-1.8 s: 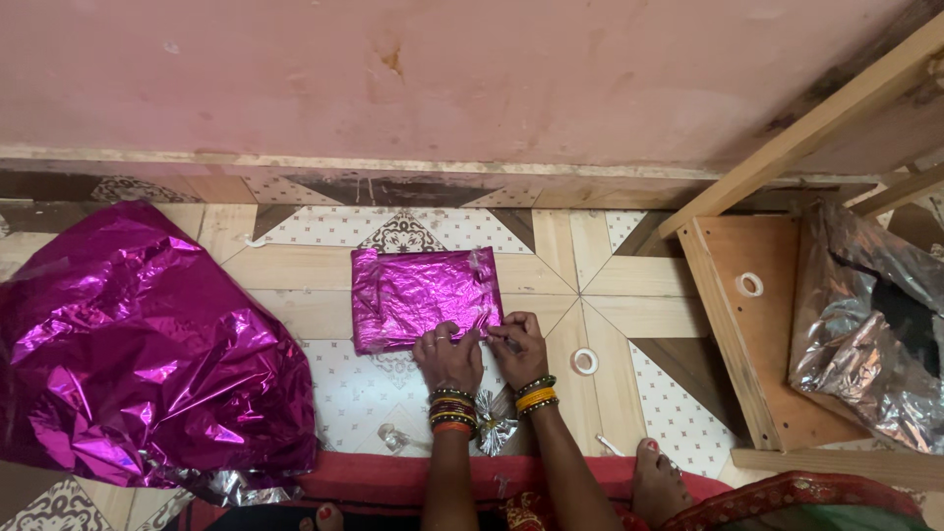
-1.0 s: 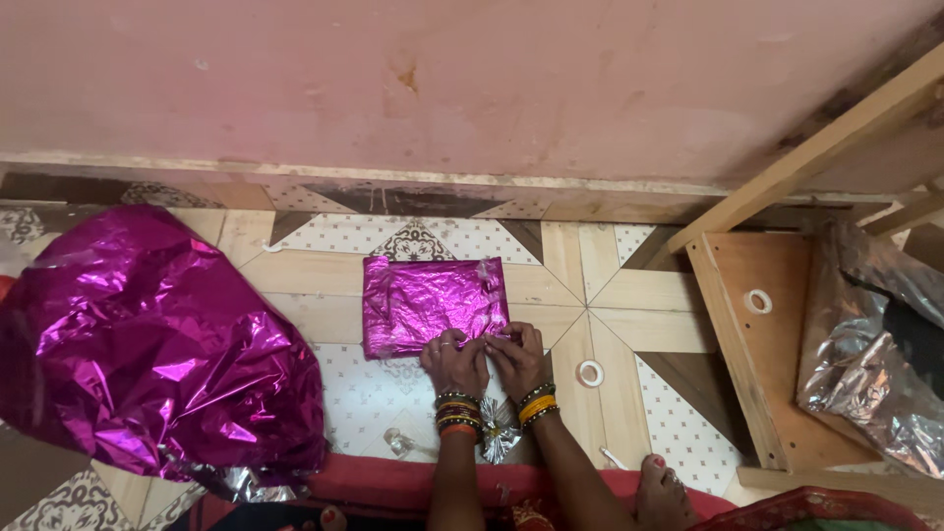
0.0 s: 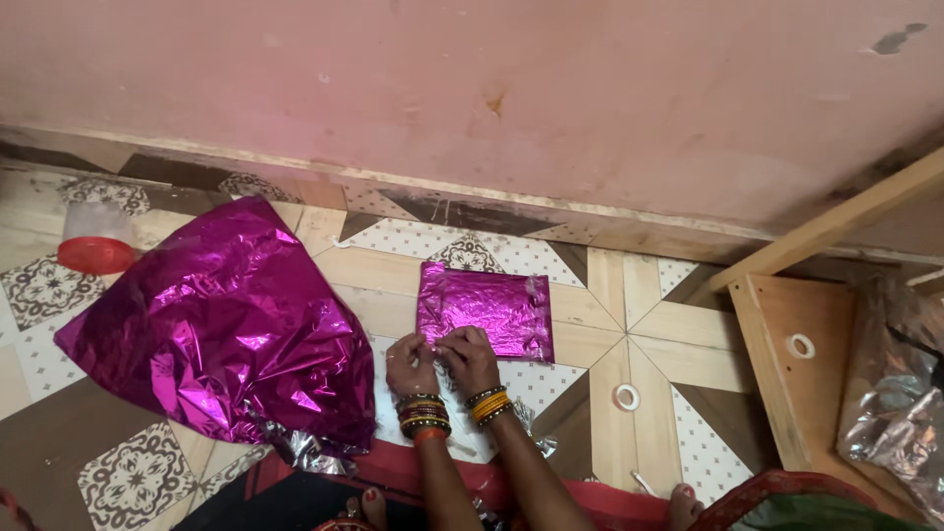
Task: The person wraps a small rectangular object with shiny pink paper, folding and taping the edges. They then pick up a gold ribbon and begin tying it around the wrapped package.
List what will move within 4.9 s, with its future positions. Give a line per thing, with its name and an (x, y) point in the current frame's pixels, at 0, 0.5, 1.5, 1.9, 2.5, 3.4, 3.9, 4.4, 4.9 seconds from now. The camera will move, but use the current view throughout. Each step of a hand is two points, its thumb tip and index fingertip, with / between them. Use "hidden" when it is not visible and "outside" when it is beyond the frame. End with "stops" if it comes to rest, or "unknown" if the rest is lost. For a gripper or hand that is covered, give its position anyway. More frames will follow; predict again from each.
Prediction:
pink foil-wrapped package: (485, 313) (485, 314) (484, 317) (483, 312) (496, 285) (484, 325) (499, 312) stops
left hand: (426, 343)/(420, 334) (427, 356)/(429, 344) (420, 310)/(410, 305) (441, 273)/(419, 296) (387, 294)/(398, 270) (452, 329)/(414, 312) (434, 319)/(419, 304) (469, 337)/(423, 324) (451, 321)/(433, 313)
right hand: (442, 350)/(441, 342) (437, 356)/(437, 344) (542, 305)/(546, 300) (533, 303)/(543, 318) (597, 303)/(567, 290) (533, 347)/(551, 321) (569, 324)/(579, 303) (554, 346)/(573, 316) (526, 427)/(533, 415)

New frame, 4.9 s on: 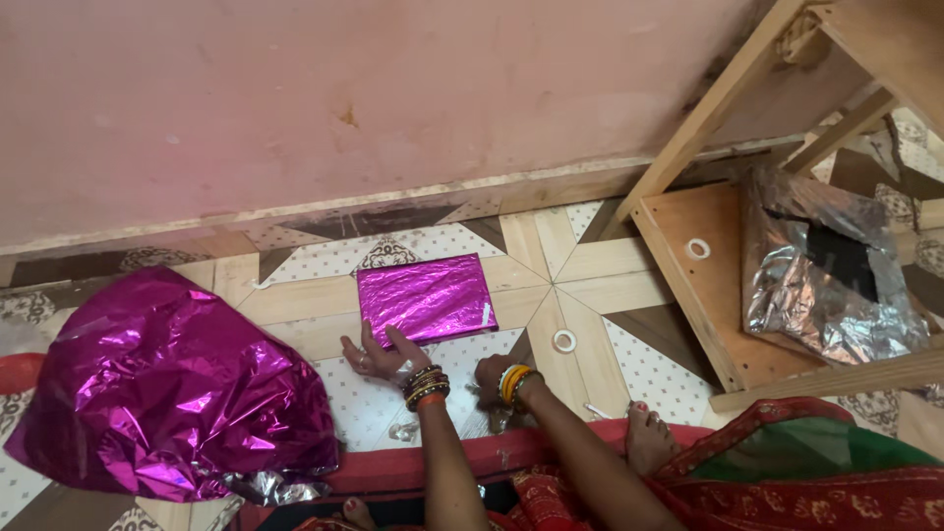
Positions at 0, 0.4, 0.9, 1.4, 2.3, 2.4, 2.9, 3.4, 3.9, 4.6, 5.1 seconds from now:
gold and silver ribbon bow: (500, 409) (472, 301) (443, 294) (440, 302) (426, 299) (428, 301) (432, 295) (440, 288) (426, 282) stops
left hand: (388, 328)/(368, 326) (444, 307)/(442, 295) (429, 303)/(428, 294) (427, 307)/(428, 302) (414, 303)/(411, 301) (416, 307)/(413, 304) (422, 304)/(423, 295) (439, 301)/(429, 291) (425, 297)/(418, 291) (428, 294)/(425, 293) (391, 297)/(397, 292)
right hand: (486, 404)/(491, 391) (475, 294)/(472, 282) (467, 287)/(461, 276) (447, 304)/(445, 294) (438, 302)/(436, 298) (439, 301)/(437, 297) (444, 296)/(440, 294) (444, 290)/(438, 283) (432, 287)/(432, 285) (444, 280)/(443, 276) (445, 280)/(442, 277)

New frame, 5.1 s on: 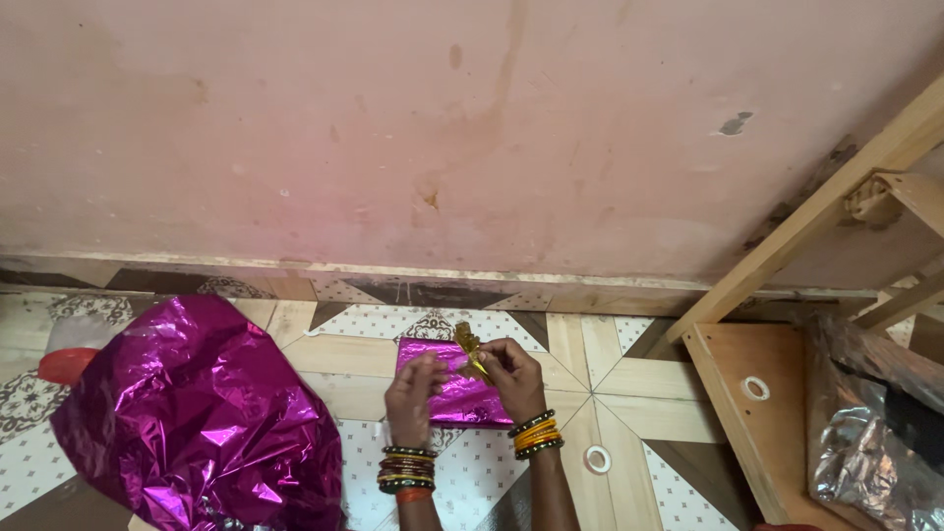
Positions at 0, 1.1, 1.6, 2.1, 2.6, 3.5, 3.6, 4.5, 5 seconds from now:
gold and silver ribbon bow: (472, 355) (450, 362) (455, 364) (456, 363) (455, 366) (440, 357) stops
left hand: (429, 363)/(435, 359) (454, 370)/(445, 374) (444, 370)/(445, 366) (451, 373)/(446, 362) (451, 377)/(447, 361) (439, 367)/(429, 354) (443, 365)/(434, 355) (450, 367)/(439, 367) (453, 367)/(446, 359)
right hand: (483, 356)/(481, 353) (463, 370)/(462, 366) (486, 352)/(483, 353) (460, 368)/(448, 352) (452, 374)/(450, 362) (493, 345)/(493, 337) (479, 348)/(483, 338) (462, 358)/(469, 347) (480, 354)/(488, 344)

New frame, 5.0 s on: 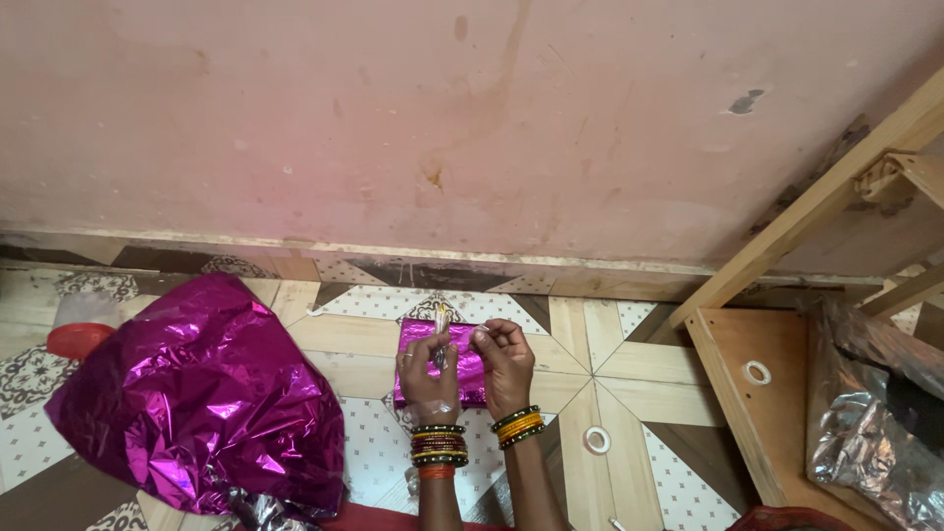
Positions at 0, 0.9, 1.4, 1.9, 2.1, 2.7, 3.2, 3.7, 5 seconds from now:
gold and silver ribbon bow: (441, 333) (466, 328) (450, 343) (470, 333) (472, 331) (496, 331) (492, 326) (483, 329) (460, 335)
left hand: (453, 347)/(446, 340) (470, 345)/(466, 333) (454, 349)/(431, 326) (471, 353)/(464, 345) (468, 347)/(468, 338) (467, 350)/(466, 349) (480, 337)/(479, 346) (464, 340)/(466, 349) (452, 349)/(437, 326)
right hand: (481, 334)/(488, 325) (482, 338)/(504, 305) (462, 348)/(493, 307) (484, 338)/(517, 306) (483, 337)/(515, 306) (500, 330)/(532, 314) (498, 332)/(534, 307) (493, 330)/(532, 311) (479, 339)/(539, 297)

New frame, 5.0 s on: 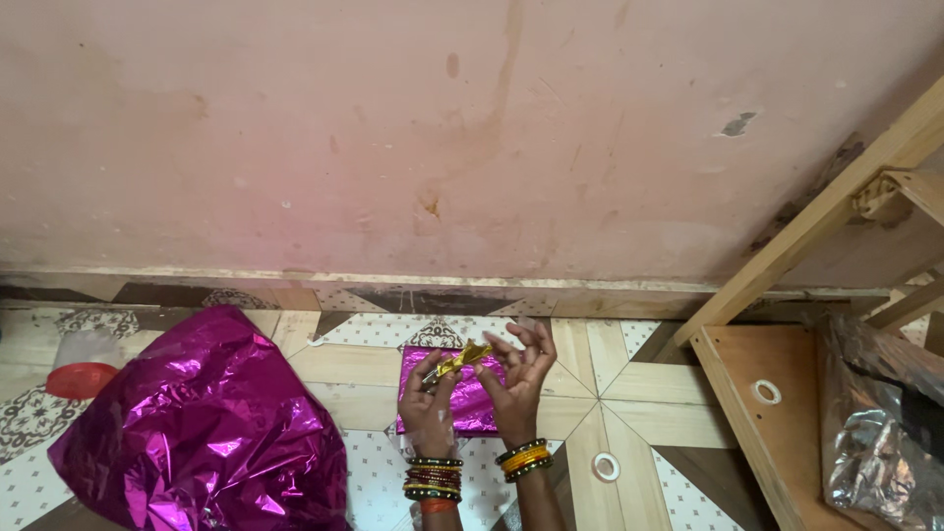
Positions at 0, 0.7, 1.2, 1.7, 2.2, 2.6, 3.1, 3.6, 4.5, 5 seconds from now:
gold and silver ribbon bow: (459, 361) (468, 367) (461, 373) (466, 370) (464, 373) (457, 376) (448, 379) (478, 371) (455, 387) (461, 396)
left hand: (452, 376)/(436, 352) (458, 376)/(456, 372) (438, 382)/(448, 382) (443, 376)/(440, 372) (451, 385)/(449, 389) (437, 394)/(444, 380) (410, 404)/(423, 382) (352, 389)/(368, 388) (454, 386)/(434, 379) (460, 392)/(449, 380)
right hand: (478, 366)/(537, 322) (478, 370)/(527, 323) (461, 379)/(510, 324) (475, 374)/(523, 319) (472, 377)/(512, 322) (466, 377)/(512, 322) (460, 379)/(503, 322) (488, 365)/(536, 321) (487, 369)/(501, 346) (489, 375)/(494, 366)

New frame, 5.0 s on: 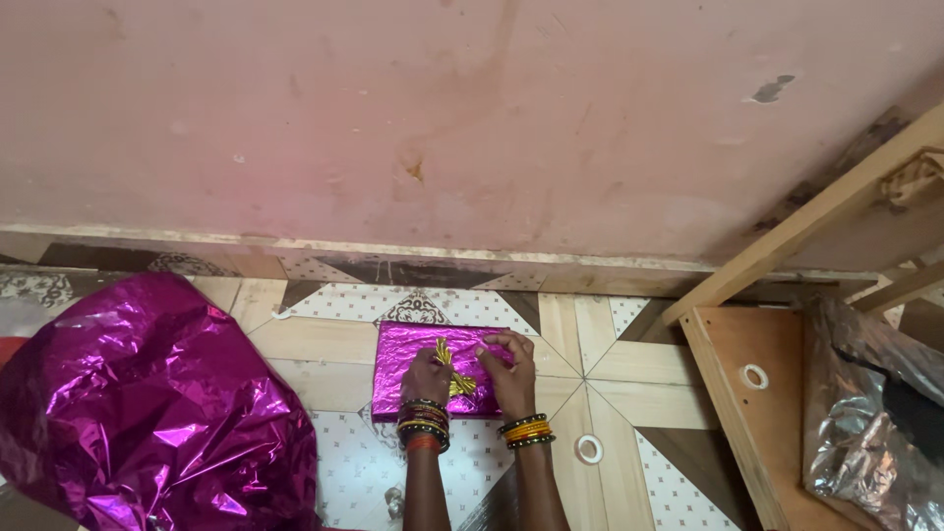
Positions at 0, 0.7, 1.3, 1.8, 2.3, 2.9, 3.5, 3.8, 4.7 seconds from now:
gold and silver ribbon bow: (450, 372) (416, 356) (430, 360) (445, 349) (446, 352) (446, 368) (458, 355) (445, 342) (475, 342)
left hand: (449, 368)/(436, 355) (396, 356)/(391, 370) (436, 374)/(424, 366) (442, 365)/(434, 352) (444, 371)/(434, 346) (455, 371)/(448, 353) (451, 370)/(445, 352) (440, 355)/(425, 336) (474, 360)/(468, 345)
right hand: (480, 352)/(486, 342) (490, 351)/(492, 349) (501, 345)/(498, 348) (467, 354)/(487, 340) (468, 354)/(489, 335) (468, 351)/(489, 328) (479, 343)/(506, 326) (472, 347)/(500, 324) (487, 335)/(520, 319)

